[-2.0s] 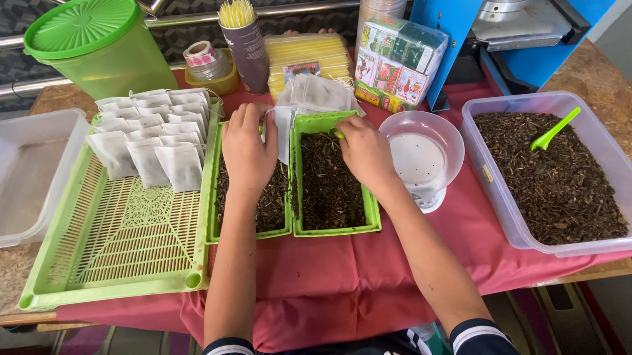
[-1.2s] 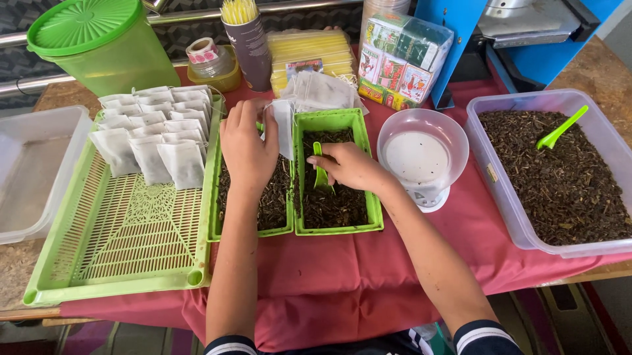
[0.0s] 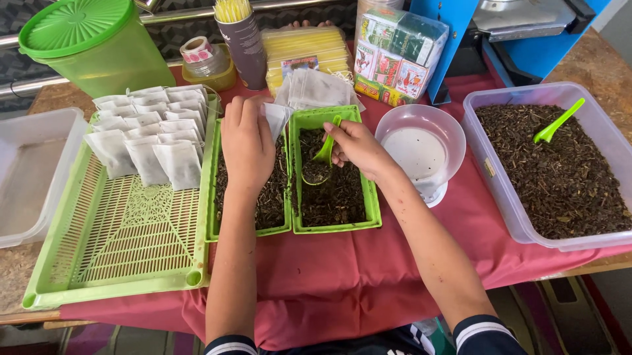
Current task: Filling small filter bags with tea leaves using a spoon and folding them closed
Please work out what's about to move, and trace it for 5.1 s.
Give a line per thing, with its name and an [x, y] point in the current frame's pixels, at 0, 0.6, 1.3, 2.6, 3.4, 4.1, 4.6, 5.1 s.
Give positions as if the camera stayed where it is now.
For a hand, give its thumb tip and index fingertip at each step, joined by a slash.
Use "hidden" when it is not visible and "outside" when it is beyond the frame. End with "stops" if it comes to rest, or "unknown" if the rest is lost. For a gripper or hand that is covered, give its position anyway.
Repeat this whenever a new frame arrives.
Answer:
small green plastic scoop: [324, 156] [328, 148] [348, 121] [333, 127] [326, 134] [319, 142] [321, 137] [320, 131]
white tea filter bag: [275, 119] [292, 137] [301, 147] [297, 148] [299, 149] [297, 152] [299, 151] [296, 146]
left hand: [259, 113]/[269, 108] [281, 131]/[290, 127] [297, 138]/[306, 133] [309, 158]/[312, 120] [311, 162]/[316, 126] [321, 164]/[323, 126] [306, 168]/[312, 128] [305, 159]/[306, 122]
right hand: [327, 125]/[326, 137] [334, 120]/[332, 133] [366, 95]/[358, 109] [345, 109]/[344, 116] [336, 118]/[334, 123] [324, 129]/[321, 133] [328, 125]/[327, 128] [321, 131]/[323, 125]

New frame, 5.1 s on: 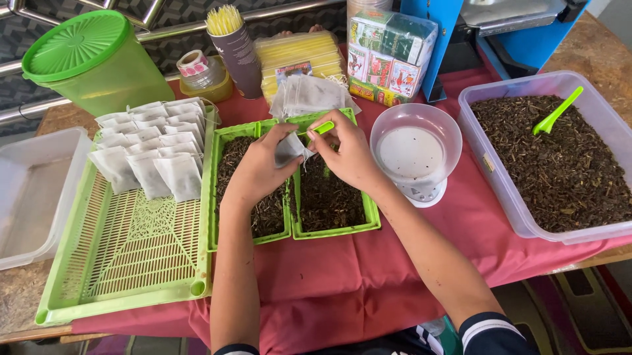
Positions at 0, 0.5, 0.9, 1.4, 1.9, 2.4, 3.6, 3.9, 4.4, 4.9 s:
small green plastic scoop: [312, 134] [300, 130] [303, 125] [311, 120] [316, 118] [329, 108] [318, 153] [316, 170] [325, 149] [335, 130]
left hand: [300, 163]/[298, 126] [295, 157]/[291, 124] [297, 152]/[289, 123] [298, 148]/[287, 119] [292, 147]/[286, 123] [279, 142]/[285, 124] [273, 136]/[284, 127] [280, 140]/[292, 132] [273, 139]/[283, 132] [279, 145]/[285, 138]
right hand: [313, 134]/[315, 128] [309, 134]/[308, 128] [315, 126]/[314, 122] [324, 120]/[325, 111] [331, 115]/[332, 106] [344, 105]/[346, 98] [321, 138]/[322, 129] [317, 156]/[315, 155] [329, 124]/[331, 132] [349, 105]/[343, 118]

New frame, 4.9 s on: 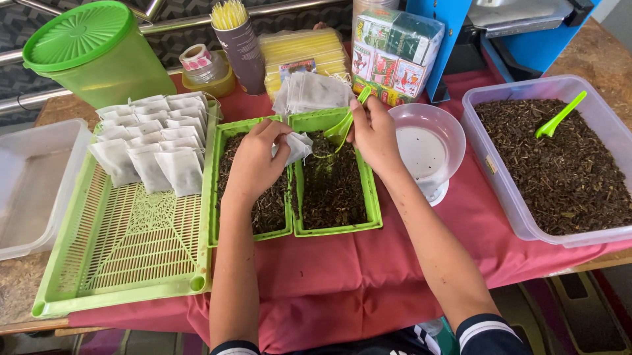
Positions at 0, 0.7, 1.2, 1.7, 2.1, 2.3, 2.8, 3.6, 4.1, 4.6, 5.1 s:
small green plastic scoop: [340, 128] [325, 131] [316, 126] [314, 126] [312, 120] [311, 123] [312, 117] [326, 133] [317, 173] stops
left hand: [283, 142]/[290, 135] [305, 163]/[301, 129] [303, 165]/[293, 119] [298, 157]/[292, 120] [297, 155]/[290, 119] [297, 154]/[290, 118] [295, 152]/[286, 119] [288, 146]/[281, 113] [285, 142]/[279, 116] [283, 139]/[279, 112] [290, 145]/[291, 122]
right hand: [355, 103]/[348, 116] [337, 112]/[338, 117] [322, 125]/[320, 120] [325, 124]/[323, 118] [328, 119]/[324, 113] [323, 123]/[321, 115] [334, 116]/[333, 110] [342, 113]/[344, 107] [318, 141]/[315, 114] [309, 147]/[298, 128] [303, 152]/[302, 130]

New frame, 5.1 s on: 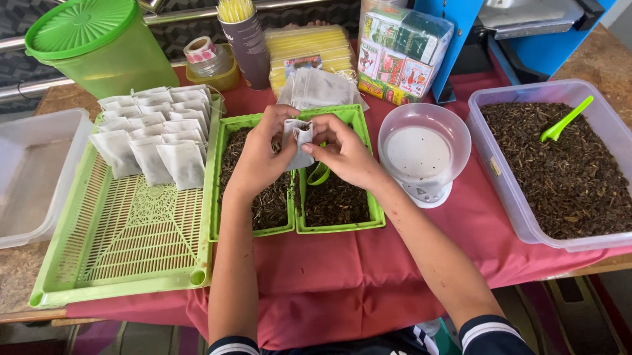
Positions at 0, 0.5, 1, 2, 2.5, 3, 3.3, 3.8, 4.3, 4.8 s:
white tea filter bag: [297, 144] [306, 139] [307, 137] [311, 128] [304, 126] [295, 121] [295, 120] [299, 118] [307, 109] [308, 110]
left hand: [293, 141]/[296, 117] [299, 135]/[292, 123] [299, 134]/[296, 124] [293, 130]/[291, 125] [314, 137]/[300, 132] [306, 133]/[294, 132] [304, 134]/[293, 130] [308, 135]/[289, 136] [305, 133]/[299, 134] [306, 134]/[299, 146]
right hand: [307, 148]/[306, 125] [312, 144]/[314, 125] [311, 143]/[313, 125] [334, 114]/[331, 109] [345, 105]/[341, 103] [341, 108]/[336, 109] [319, 132]/[315, 132] [328, 119]/[326, 121] [310, 139]/[307, 134] [314, 140]/[311, 122]

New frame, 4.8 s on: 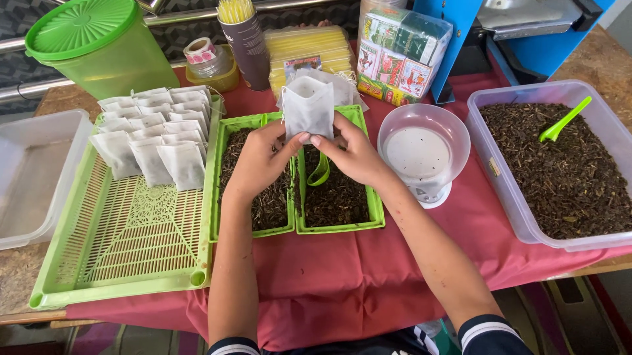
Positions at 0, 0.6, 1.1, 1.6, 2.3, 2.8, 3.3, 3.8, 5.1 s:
white tea filter bag: [308, 110] [305, 124] [309, 132] [302, 140] [303, 151] [312, 149] [313, 151] [317, 144] [314, 110]
left hand: [306, 134]/[300, 146] [301, 132]/[287, 136] [301, 134]/[300, 125] [291, 122]/[287, 129] [290, 126]/[283, 150] [306, 140]/[294, 150] [305, 136]/[297, 151] [302, 138]/[303, 138] [305, 133]/[298, 145]
right hand: [314, 141]/[311, 123] [313, 131]/[309, 125] [315, 134]/[311, 114] [324, 124]/[316, 127] [320, 125]/[314, 129] [324, 119]/[319, 127] [324, 119]/[318, 127] [326, 117]/[321, 122] [317, 126]/[313, 140]

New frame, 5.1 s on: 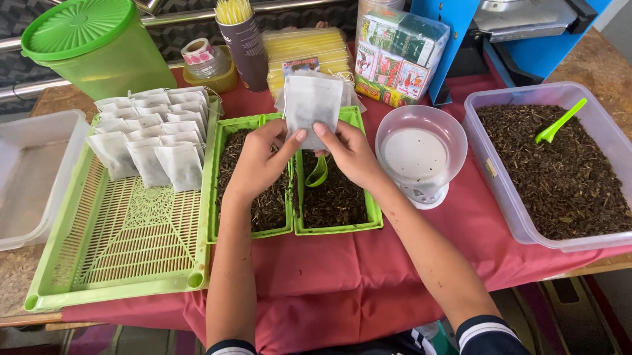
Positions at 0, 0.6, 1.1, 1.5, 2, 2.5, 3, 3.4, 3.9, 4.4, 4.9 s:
white tea filter bag: [312, 110] [303, 106] [303, 99] [301, 98] [312, 106] [317, 110] [303, 117] [306, 107] [300, 118] [307, 130] [302, 118]
left hand: [303, 133]/[296, 145] [312, 136]/[301, 156] [292, 127]/[292, 128] [287, 126]/[290, 126] [293, 130]/[295, 130] [266, 129]/[278, 137] [292, 136]/[284, 131] [297, 137]/[292, 120] [309, 136]/[300, 141] [310, 134]/[302, 141] [304, 136]/[301, 138]
right hand: [315, 126]/[311, 140] [316, 130]/[313, 147] [315, 130]/[311, 143] [324, 134]/[310, 145] [339, 133]/[330, 148] [321, 120]/[317, 123] [313, 130]/[324, 126] [323, 122]/[313, 117] [315, 135]/[314, 125] [322, 129]/[319, 127] [317, 130]/[318, 126]

